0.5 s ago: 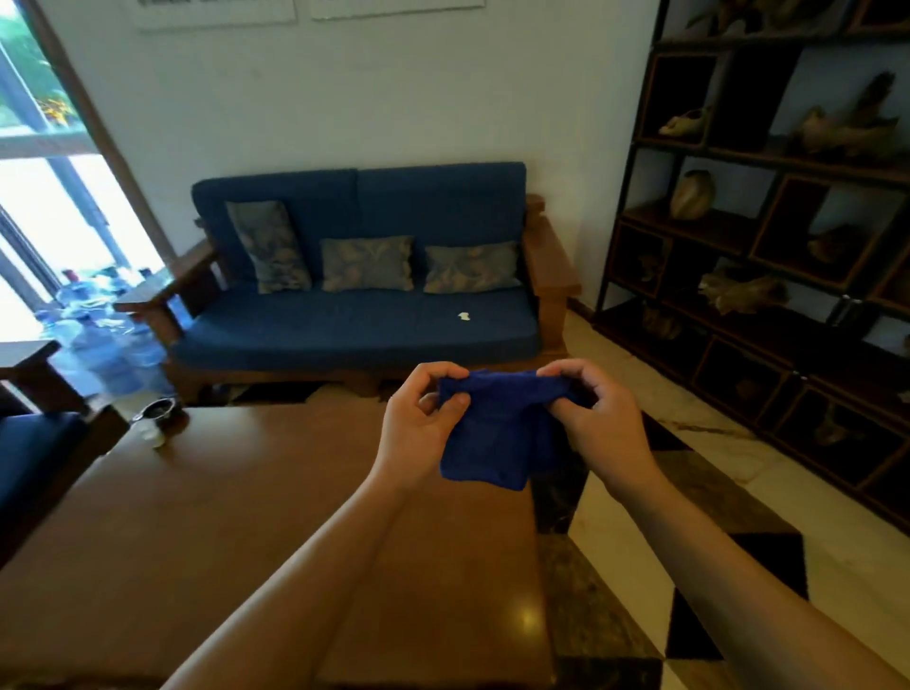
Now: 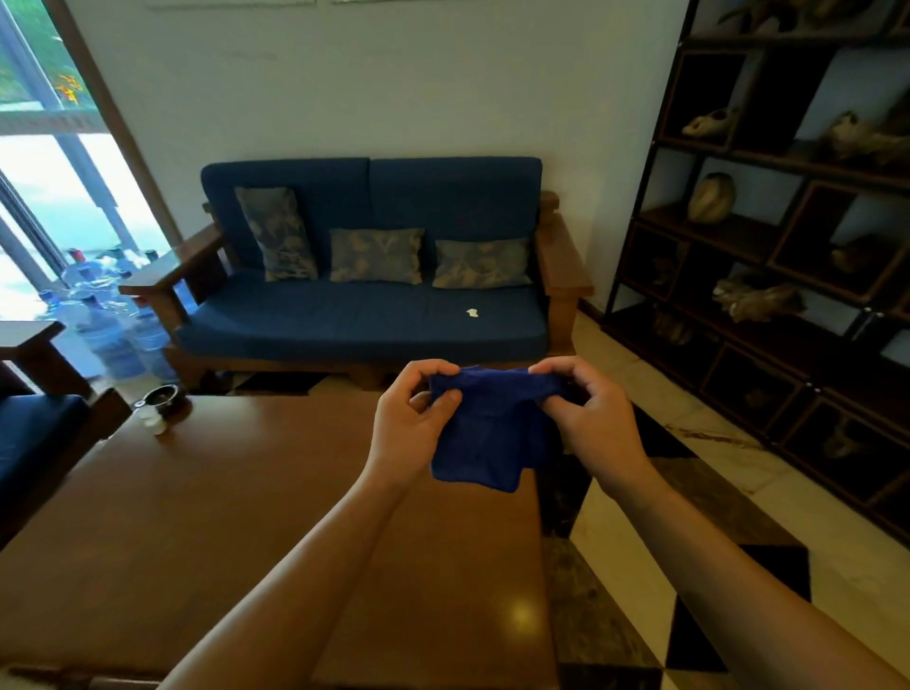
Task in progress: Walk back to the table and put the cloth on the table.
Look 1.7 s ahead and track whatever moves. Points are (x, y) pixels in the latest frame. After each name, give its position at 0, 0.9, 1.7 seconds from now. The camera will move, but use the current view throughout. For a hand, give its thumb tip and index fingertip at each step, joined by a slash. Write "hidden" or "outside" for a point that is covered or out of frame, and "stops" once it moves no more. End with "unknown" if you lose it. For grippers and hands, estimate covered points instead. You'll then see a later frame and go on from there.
blue cloth: (492, 424) (499, 565) (485, 622)
left hand: (452, 396)/(455, 373) (467, 543)/(471, 523) (464, 609)/(465, 588)
right hand: (540, 395)/(531, 374) (530, 546)/(524, 524) (510, 606)/(502, 588)

